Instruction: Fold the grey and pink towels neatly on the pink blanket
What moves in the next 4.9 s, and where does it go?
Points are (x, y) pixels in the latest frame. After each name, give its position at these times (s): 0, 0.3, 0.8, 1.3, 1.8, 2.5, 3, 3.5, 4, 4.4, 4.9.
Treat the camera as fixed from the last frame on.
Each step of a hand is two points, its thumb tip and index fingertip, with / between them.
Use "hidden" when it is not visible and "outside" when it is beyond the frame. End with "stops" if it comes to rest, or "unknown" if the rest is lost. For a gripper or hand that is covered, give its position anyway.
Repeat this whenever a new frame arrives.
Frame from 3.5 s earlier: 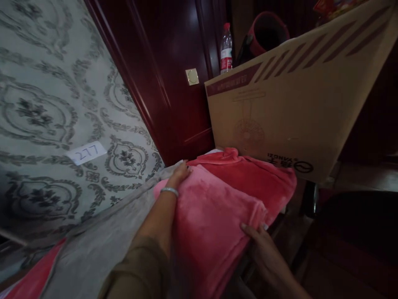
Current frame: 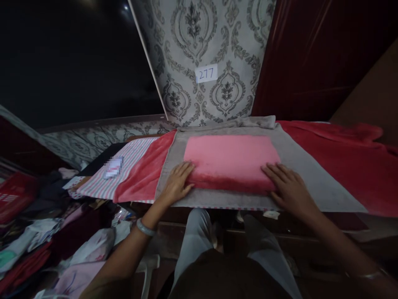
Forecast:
left hand: (190, 183)/(193, 167) (184, 183)/(194, 174) (226, 163)/(221, 147) (226, 169)/(221, 155) (216, 150)/(212, 141) (209, 146)/(204, 141) (208, 146)/(204, 140) (218, 142)/(216, 136) (224, 152)/(223, 145) (225, 150)/(223, 142) (207, 167)/(203, 156)
right hand: (271, 187)/(262, 168) (281, 189)/(262, 175) (234, 158)/(234, 146) (233, 163)/(233, 152) (240, 143)/(242, 134) (238, 147)/(240, 141) (238, 147)/(240, 140) (234, 141)/(231, 135) (229, 151)/(226, 145) (232, 149)/(229, 143) (252, 167)/(253, 157)

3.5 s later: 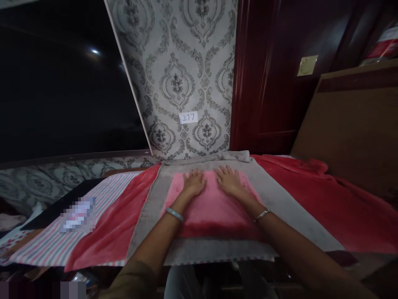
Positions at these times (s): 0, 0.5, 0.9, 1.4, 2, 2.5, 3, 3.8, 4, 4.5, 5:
left hand: (204, 180)/(202, 172) (211, 189)/(209, 181) (211, 188)/(209, 179) (194, 208)/(190, 194) (214, 232)/(214, 209) (218, 242)/(216, 216) (171, 210)/(169, 203) (172, 205)/(167, 197) (173, 210)/(169, 204) (168, 222)/(161, 202) (165, 225)/(164, 206)
right hand: (219, 178)/(216, 172) (216, 188)/(212, 181) (218, 187)/(215, 179) (238, 206)/(238, 194) (229, 225)/(223, 208) (226, 233)/(220, 215) (267, 213)/(265, 205) (264, 205)/(266, 195) (269, 212)/(268, 204) (279, 232)/(267, 207) (274, 232)/(264, 210)

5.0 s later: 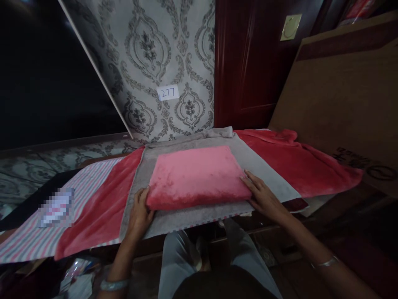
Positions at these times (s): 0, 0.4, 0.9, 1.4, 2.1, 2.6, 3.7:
folded pink towel: (198, 176) (198, 177) (196, 171) (196, 186) (197, 197) stops
left hand: (153, 204)/(149, 188) (151, 201)/(157, 189) (123, 140)/(123, 138) unknown
right hand: (250, 194)/(241, 177) (245, 189)/(236, 176) (248, 120)/(249, 108) unknown

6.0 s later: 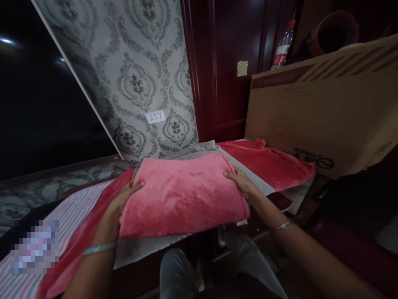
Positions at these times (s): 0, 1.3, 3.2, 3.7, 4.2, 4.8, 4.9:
folded pink towel: (183, 196) (194, 186) outside outside outside outside outside
left hand: (147, 180)/(145, 176) (163, 169)/(163, 156) outside outside outside outside outside
right hand: (223, 174)/(221, 167) (190, 143)/(186, 134) unknown

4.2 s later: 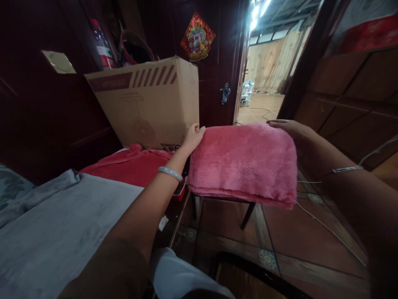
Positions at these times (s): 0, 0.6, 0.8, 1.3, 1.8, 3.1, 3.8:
left hand: (205, 128)/(204, 126) (233, 149)/(227, 134) (231, 151)/(225, 133) (174, 184)/(171, 165) outside unknown
right hand: (266, 122)/(263, 122) (236, 142)/(232, 134) (234, 142)/(232, 134) unknown

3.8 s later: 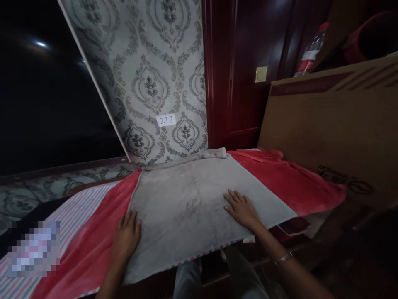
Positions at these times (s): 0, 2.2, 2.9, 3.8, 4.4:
grey towel: (196, 203) (196, 203) (196, 203) (190, 179) (188, 168)
left hand: (137, 221)/(135, 214) (142, 186)/(141, 185) (165, 184)/(165, 186) (165, 182)/(164, 183) (163, 171)/(161, 173)
right hand: (226, 207)/(224, 196) (231, 158)/(233, 159) (215, 174)/(215, 174) (213, 175)/(212, 176) (208, 176)/(206, 170)

